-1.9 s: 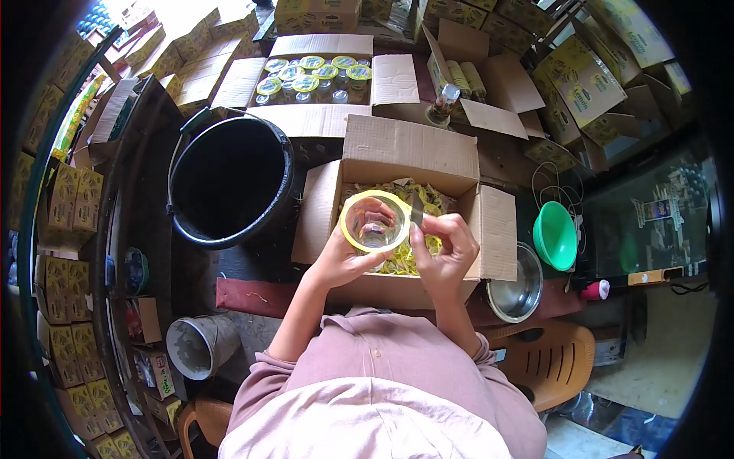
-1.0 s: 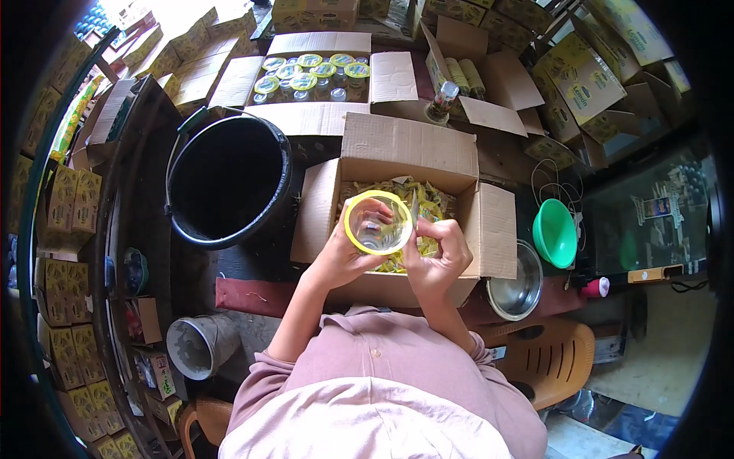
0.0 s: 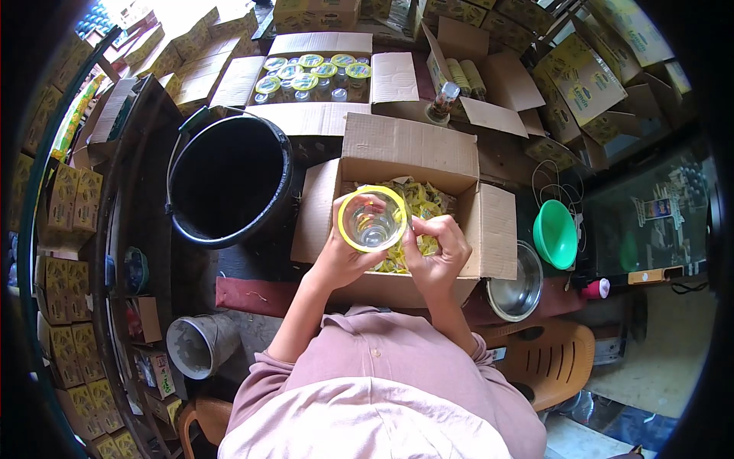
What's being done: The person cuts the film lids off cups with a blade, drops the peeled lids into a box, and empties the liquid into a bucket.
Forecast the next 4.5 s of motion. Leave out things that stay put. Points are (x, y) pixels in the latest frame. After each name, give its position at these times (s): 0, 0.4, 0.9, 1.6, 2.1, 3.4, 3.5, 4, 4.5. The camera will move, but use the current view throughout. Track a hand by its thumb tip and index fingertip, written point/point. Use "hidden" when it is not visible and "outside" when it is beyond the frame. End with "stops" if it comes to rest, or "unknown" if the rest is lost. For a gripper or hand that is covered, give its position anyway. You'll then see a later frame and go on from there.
empty clear plastic cup with yellow rim: (372, 221) (379, 232) (376, 233) (372, 226) (376, 231) (377, 231) (377, 236) (373, 239) (369, 237)
flat metal blade: (409, 215) (410, 208) (408, 208) (411, 224) (411, 217) (411, 215) (410, 214) (416, 212) (407, 230)
left hand: (388, 247)/(372, 198) (386, 258)/(379, 209) (395, 260)/(381, 210) (393, 251)/(370, 207) (394, 258)/(377, 205) (380, 259)/(383, 212) (381, 264)/(388, 216) (388, 274)/(388, 218) (388, 269)/(383, 217)
right hand: (410, 229)/(414, 222) (412, 229)/(415, 219) (409, 228)/(413, 220) (408, 242)/(416, 237) (411, 235)/(416, 229) (413, 232)/(415, 224) (411, 232)/(414, 223) (415, 231)/(421, 224) (404, 247)/(412, 240)

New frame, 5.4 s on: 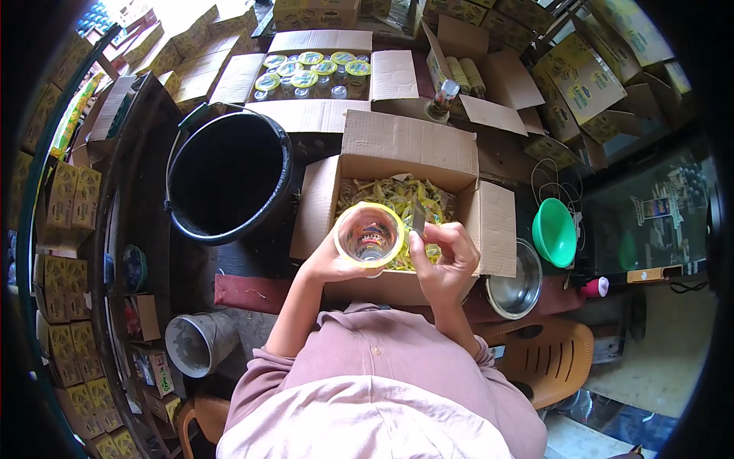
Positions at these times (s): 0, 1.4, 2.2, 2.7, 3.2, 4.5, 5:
empty clear plastic cup with yellow rim: (369, 238) (375, 231) (337, 233) (322, 261) (346, 278) (350, 250) (288, 165)
flat metal blade: (419, 219) (413, 222) (421, 228) (438, 239) (478, 271) (489, 247) (489, 247)
left hand: (384, 273)/(386, 217) (391, 259)/(381, 208) (360, 257)/(342, 209) (342, 278)/(322, 236) (365, 289)/(346, 251) (354, 250)/(348, 214) (269, 215)/(289, 195)
right hand: (415, 238)/(422, 230) (408, 240)/(416, 233) (425, 235)/(438, 195) (440, 246)/(447, 219) (478, 268)/(501, 263) (421, 236)/(427, 210) (321, 193)/(331, 157)

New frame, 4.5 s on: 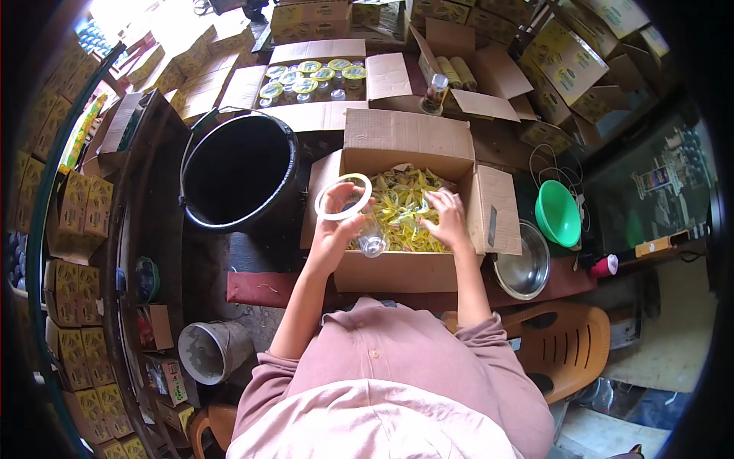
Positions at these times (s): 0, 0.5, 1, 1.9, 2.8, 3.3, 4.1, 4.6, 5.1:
empty clear plastic cup with yellow rim: (354, 215) (295, 141) (266, 166) (440, 72) (437, 88) stops
left hand: (358, 218)/(351, 186) (279, 193)/(297, 178) (192, 218)/(206, 194) (260, 176)/(243, 166) (259, 175)/(244, 166) (388, 190)/(383, 174) (518, 277)/(518, 271) (536, 253)/(532, 245) (226, 185)/(217, 165)
right hand: (424, 218)/(427, 191) (325, 167)/(333, 136) (290, 181)/(276, 158) (443, 70)/(452, 63) (436, 103)/(456, 90) (523, 266)/(517, 266) (529, 264)/(527, 265) (546, 264)/(557, 258) (242, 165)/(231, 138)

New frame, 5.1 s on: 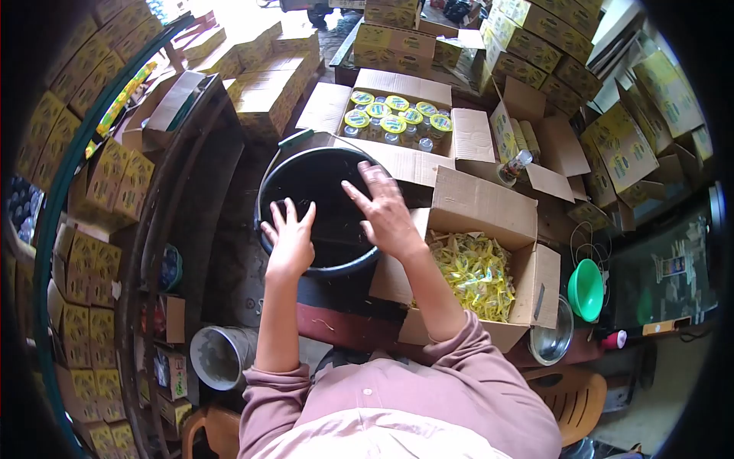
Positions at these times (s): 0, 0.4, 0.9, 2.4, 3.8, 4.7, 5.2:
flat metal blade: (539, 302) (539, 302) (539, 302) (540, 301) (354, 225) (352, 225) (384, 193)
sealed drink cup with yellow lid: (425, 145) (425, 145) (428, 138) (318, 223) (336, 232) (335, 231) (330, 223)
left hand: (326, 229)/(319, 204) (313, 228)/(318, 203) (332, 221)/(327, 221) (343, 233)/(314, 208) (358, 251)/(337, 214) (356, 248)/(336, 213) (344, 237)/(320, 209)
right hand: (358, 218)/(353, 186) (426, 141)/(437, 133) (432, 130)/(443, 126) (538, 309)/(537, 318) (385, 234)/(366, 227) (384, 229)/(359, 227) (409, 213)/(393, 200)

